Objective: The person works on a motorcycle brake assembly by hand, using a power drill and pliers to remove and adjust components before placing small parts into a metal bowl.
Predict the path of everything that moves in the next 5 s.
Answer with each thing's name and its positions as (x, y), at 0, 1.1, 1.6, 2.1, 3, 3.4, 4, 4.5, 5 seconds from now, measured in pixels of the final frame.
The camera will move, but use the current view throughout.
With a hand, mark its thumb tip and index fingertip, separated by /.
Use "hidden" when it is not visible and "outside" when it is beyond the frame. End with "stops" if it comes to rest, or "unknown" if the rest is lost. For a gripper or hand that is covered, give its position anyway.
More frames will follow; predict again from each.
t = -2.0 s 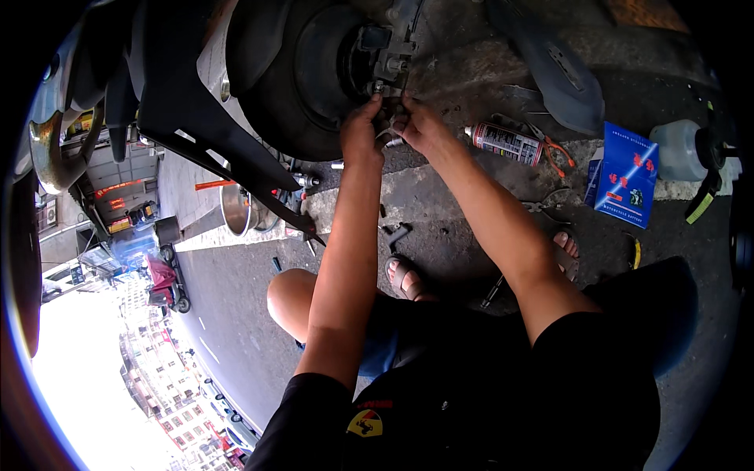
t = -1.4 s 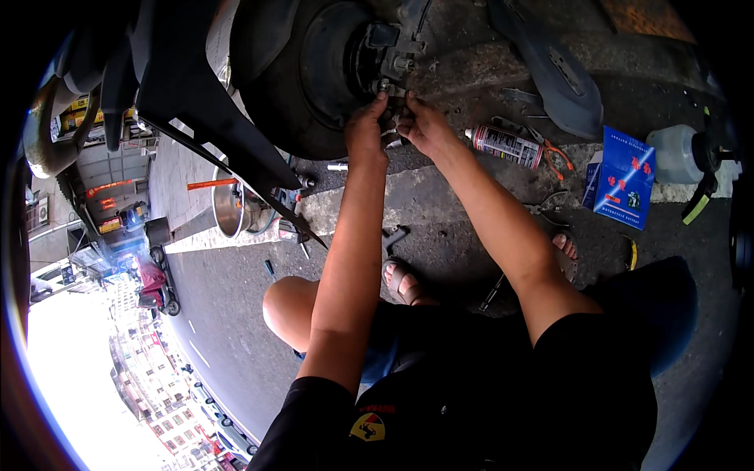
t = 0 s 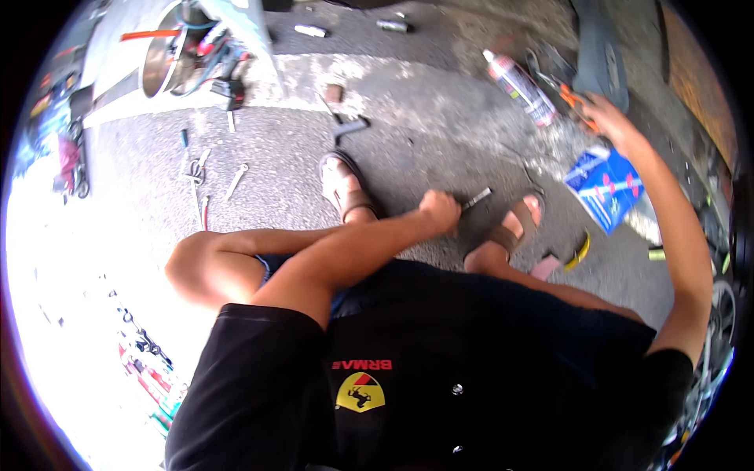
orange-handled needle-nose pliers: (570, 98) (440, 139) (528, 123) (498, 99) (605, 83) (574, 96) (509, 69) outside (507, 1)
cordless impact drill: (230, 73) (230, 73) (250, 60) (290, 120) (424, 120) (416, 130) (363, 147) (326, 160) (318, 162)
long socket extension: (474, 201) (382, 159) (426, 133) (479, 106) (684, 133) (636, 116) (556, 56) (463, 35) outside
left hand: (454, 227)/(445, 209) (272, 126)/(267, 112) (254, 66)/(244, 66) (305, 124)/(301, 121) (421, 118)/(430, 104) (421, 146)/(422, 124) (373, 172)/(372, 143) (341, 182)/(338, 142) (319, 170)/(311, 134)
right hand: (574, 102)/(570, 97) (460, 157)/(448, 139) (541, 136)/(541, 118) (508, 123)/(522, 117) (590, 106)/(594, 99) (569, 124)/(570, 104) (521, 101)/(513, 71) (483, 18)/outside (501, 18)/(491, 22)

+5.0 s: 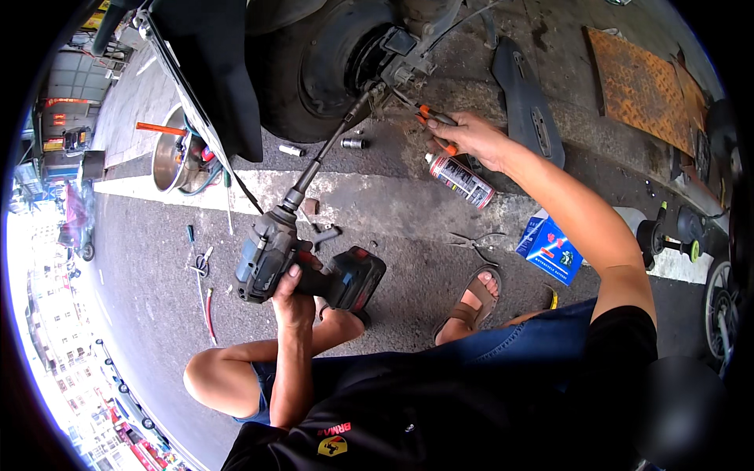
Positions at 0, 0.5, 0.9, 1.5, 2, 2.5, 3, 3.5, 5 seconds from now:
cordless impact drill: (295, 265) (295, 258) (293, 256) (295, 254) (275, 249) (268, 241) (269, 243) (272, 250) (268, 249)
long socket extension: (328, 146) (335, 143) (331, 143) (335, 138) (327, 143) (330, 135) stops
left hand: (298, 270)/(293, 242) (303, 265)/(296, 238) (301, 261)/(295, 235) (303, 260)/(293, 236) (287, 254)/(277, 233) (272, 249)/(270, 230) (276, 250)/(273, 231) (274, 255)/(272, 238) (261, 252)/(268, 239)
right hand: (430, 127)/(426, 131) (423, 129)/(421, 133) (418, 126)/(416, 133) (415, 127)/(414, 136) (416, 130)/(419, 142) (417, 132)/(423, 144) (414, 133)/(418, 144) (410, 131)/(416, 144) (409, 134)/(419, 145)

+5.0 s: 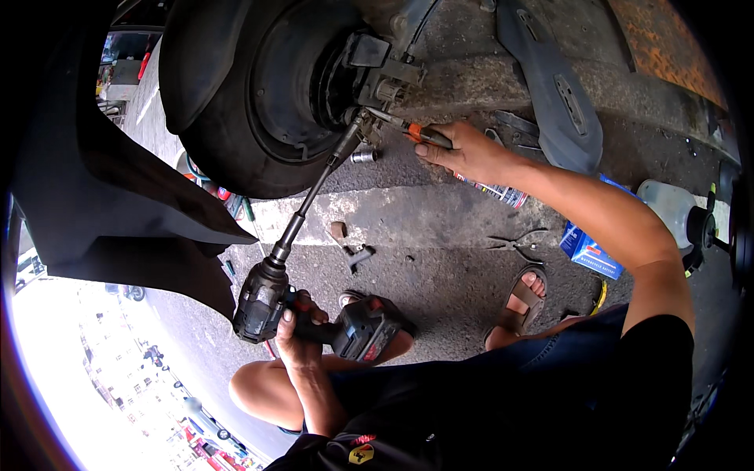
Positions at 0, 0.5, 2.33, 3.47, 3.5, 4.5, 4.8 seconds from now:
orange-handled needle-nose pliers: (413, 131) (410, 133) (493, 230) stops
cordless impact drill: (292, 313) (309, 317) (389, 257) stops
long socket extension: (319, 184) (320, 191) hidden (429, 199) stops
large steel bowl of tools: hidden hidden (186, 210) (221, 234) stops
left hand: (287, 314)/(293, 294) (297, 313)/(301, 282) (230, 237)/(219, 232) (244, 221)/(243, 216) (243, 216)/(240, 210) (248, 201)/(249, 201) (248, 208)/(249, 208)
right hand: (414, 153)/(431, 158) (412, 154)/(421, 152) (442, 239)/(438, 218) (396, 264)/(405, 261) (396, 264)/(405, 261) (422, 258)/(432, 262) (419, 261)/(428, 267)

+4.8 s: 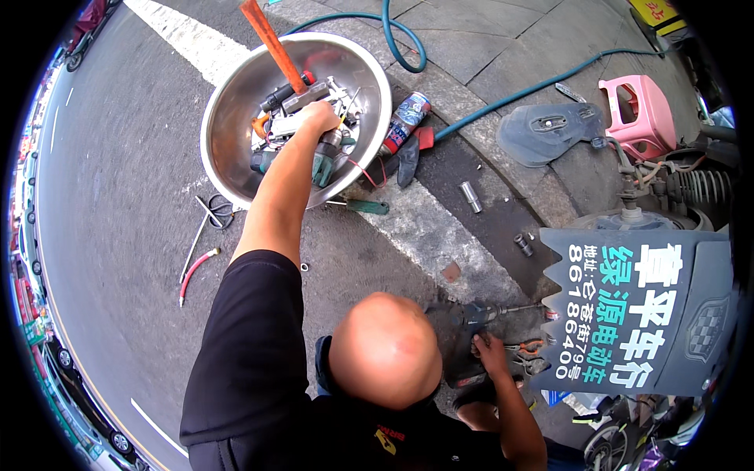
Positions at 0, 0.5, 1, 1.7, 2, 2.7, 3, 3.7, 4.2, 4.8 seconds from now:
silver open-end wrench: hidden hidden hidden (440, 265) (544, 285) (592, 280) (591, 278) (596, 283) (606, 287) (618, 292)
left hand: (331, 120)/(325, 118) (305, 109)/(304, 105) (318, 114)/(313, 111) (440, 273)/(422, 270) (535, 299)/(528, 306) (609, 265)/(599, 259) (608, 262)/(593, 257) (608, 267)/(588, 266) (606, 271)/(590, 265) (612, 274)/(593, 262)
right hand: (476, 337)/(475, 343) (490, 329)/(497, 325) (484, 336)/(486, 336) (485, 287)/(485, 285) (554, 294)/(542, 287) (594, 290)/(591, 282) (593, 288)/(593, 279) (597, 294)/(600, 287) (612, 295)/(596, 288) (621, 292)/(608, 300)

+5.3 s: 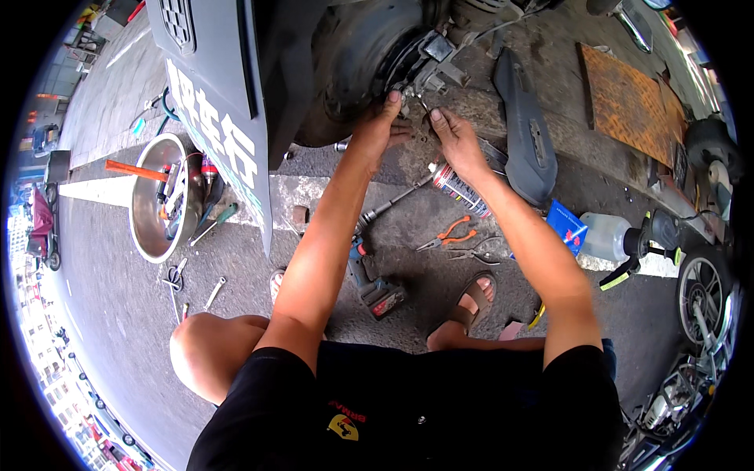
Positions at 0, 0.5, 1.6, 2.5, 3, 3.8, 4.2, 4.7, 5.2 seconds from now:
orange-handled needle-nose pliers: (445, 237) (445, 237) (445, 237) (445, 237) (443, 235) (434, 232) (438, 233) (446, 218) (443, 145)
silver open-end wrench: (426, 108) (424, 104) (419, 102) (419, 266) stops
left hand: (395, 91)/(401, 101) (395, 91)/(401, 104) (401, 85)/(401, 97) (395, 115)/(389, 112) (377, 109)/(381, 104) (368, 109)/(364, 105) (387, 108)/(380, 104) (401, 110)/(397, 99) (377, 117)/(374, 111)
right hand: (429, 113)/(428, 129) (423, 101)/(419, 118) (428, 90)/(436, 120) (470, 251)/(468, 231) (467, 255)/(463, 241) (458, 244)/(455, 227) (460, 244)/(458, 228) (456, 225)/(454, 219) (470, 147)/(452, 150)

